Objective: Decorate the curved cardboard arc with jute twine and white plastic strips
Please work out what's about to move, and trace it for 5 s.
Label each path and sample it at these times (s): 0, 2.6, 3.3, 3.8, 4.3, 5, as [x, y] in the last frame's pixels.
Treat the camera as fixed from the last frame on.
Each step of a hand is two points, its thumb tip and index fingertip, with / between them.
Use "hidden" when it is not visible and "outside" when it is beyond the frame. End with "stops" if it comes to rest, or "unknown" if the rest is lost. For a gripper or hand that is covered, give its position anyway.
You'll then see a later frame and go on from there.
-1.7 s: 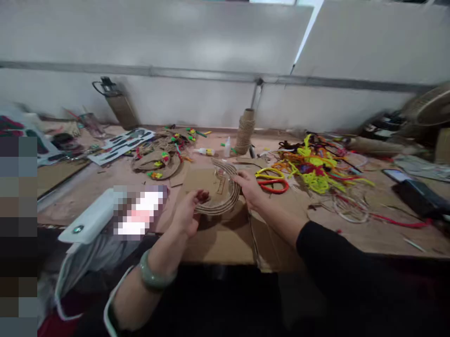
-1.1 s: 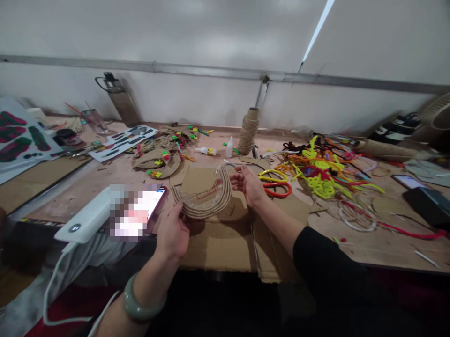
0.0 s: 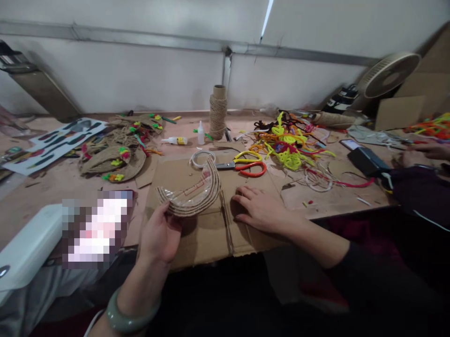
curved cardboard arc with twine rows: [193, 198] [212, 233] [184, 207] [185, 208] [186, 206] [186, 203]
strand of jute twine: [226, 150] [218, 176] [235, 190] [251, 204] [238, 207] [263, 131]
left hand: [171, 200]/[177, 190] [187, 210]/[194, 203] [163, 203]/[166, 188] [164, 205]/[170, 190] [163, 205]/[171, 191] [169, 205]/[172, 196]
right hand: [236, 216]/[234, 200] [201, 204]/[196, 208] unknown

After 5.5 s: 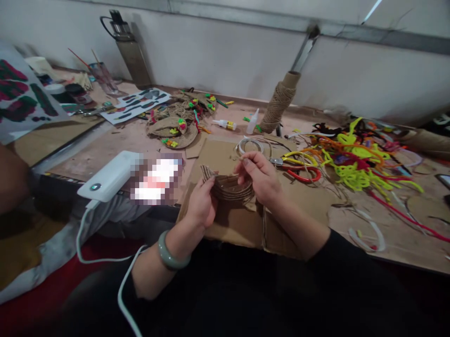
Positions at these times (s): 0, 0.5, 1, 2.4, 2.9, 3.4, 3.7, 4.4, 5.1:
curved cardboard arc with twine rows: [229, 189] [229, 184] [226, 184] [223, 182] stops
strand of jute twine: [250, 161] [246, 165] [266, 167] [274, 171] [273, 172] [275, 172] [274, 170] [271, 162] [271, 166]
left hand: [216, 176]/[217, 171] [217, 175]/[218, 170] [220, 177]/[220, 171] [222, 177]/[223, 172] [222, 178]/[223, 173] [222, 178]/[224, 174] [223, 178]/[225, 174] [227, 181]/[230, 176] [231, 183]/[233, 178]
right hand: [241, 159]/[242, 161] [237, 172]/[231, 171] [231, 178]/[221, 175] [230, 176]/[228, 182] [227, 179]/[225, 183] [226, 181]/[225, 185] [225, 185]/[224, 186] [225, 177]/[221, 177] [226, 176]/[222, 178]

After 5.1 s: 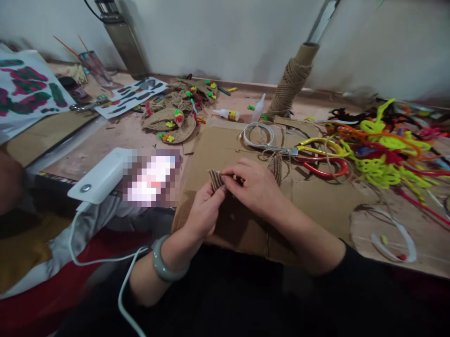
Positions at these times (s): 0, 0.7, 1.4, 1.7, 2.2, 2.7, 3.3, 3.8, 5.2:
curved cardboard arc with twine rows: [218, 181] [219, 180] [221, 181] [220, 181] [228, 187] [226, 187] [227, 189] [226, 190] [227, 186]
strand of jute twine: [278, 163] [280, 162] [279, 161] [281, 159] [277, 165] [253, 170] [253, 172] [255, 173] [266, 163]
left hand: [230, 184]/[232, 178] [225, 181]/[222, 174] [227, 182]/[226, 176] [232, 184]/[233, 178] [224, 180]/[223, 174] stops
right hand: [225, 175]/[221, 177] [228, 189]/[228, 185] [232, 186]/[229, 184] [227, 176]/[225, 176] [234, 185]/[233, 184] [235, 192]/[230, 192] [236, 195]/[231, 196] [234, 198]/[226, 190] [238, 195]/[230, 192]

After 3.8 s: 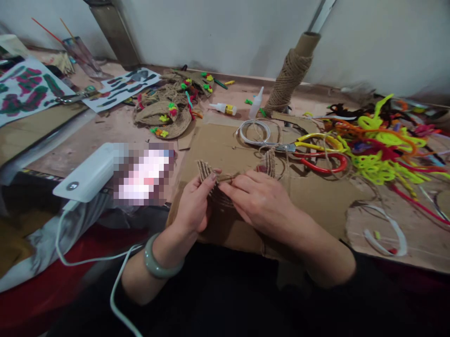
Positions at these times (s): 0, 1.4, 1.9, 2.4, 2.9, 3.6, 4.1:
curved cardboard arc with twine rows: [221, 187] [222, 183] [224, 179] [226, 182] [232, 190] [234, 186] [222, 174]
strand of jute twine: [251, 169] [263, 159] [265, 156] [265, 155] [260, 158] [258, 172] [261, 154]
left hand: [218, 173]/[219, 171] [219, 175]/[218, 171] [226, 180]/[224, 170] [226, 180]/[225, 172] [224, 180]/[221, 171] [228, 182]/[228, 178] [222, 175]/[220, 172]
right hand: [229, 195]/[221, 187] [233, 192]/[226, 189] [235, 187]/[226, 185] [235, 189]/[228, 187] [253, 172]/[241, 170] [261, 153]/[253, 149] [230, 191]/[230, 185]

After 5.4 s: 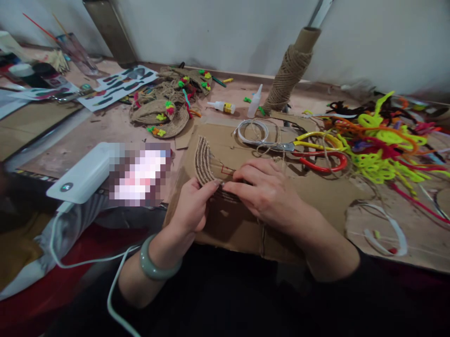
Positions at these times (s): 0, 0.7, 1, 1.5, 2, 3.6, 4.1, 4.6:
curved cardboard arc with twine rows: [222, 179] [221, 179] [221, 179] [226, 183] [216, 175] [218, 179] [217, 179] [193, 169]
strand of jute twine: [262, 154] [261, 153] [262, 154] [255, 204] [256, 158] [250, 211] [244, 204] [226, 192]
right hand: [233, 189]/[225, 187] [232, 189]/[226, 188] [233, 189]/[226, 187] [252, 161]/[244, 151] [230, 190]/[236, 180] [237, 183]/[236, 180] [243, 165]/[240, 155] [235, 179]/[235, 141]

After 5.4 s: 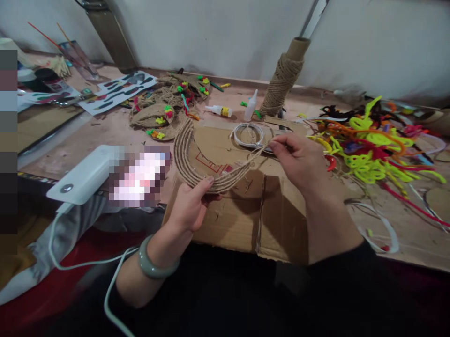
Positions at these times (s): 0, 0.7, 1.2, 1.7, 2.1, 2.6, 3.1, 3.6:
curved cardboard arc with twine rows: [207, 172] [208, 174] [208, 175] [206, 175] [207, 175] [196, 169] stops
strand of jute twine: [258, 154] [229, 179] [229, 177] [237, 174] [239, 175] [258, 157] stops
left hand: [215, 176]/[216, 172] [220, 180]/[221, 166] [220, 181]/[220, 167] [222, 182]/[223, 173] [222, 183]/[225, 175] [224, 182]/[223, 169] [226, 184]/[225, 177] [223, 182]/[222, 177]
right hand: [269, 145]/[266, 149] [236, 183]/[227, 185] [237, 185]/[231, 187] [237, 180]/[231, 173] [241, 178]/[231, 179] [233, 172]/[225, 180] [234, 180]/[233, 187] [238, 179]/[237, 186]

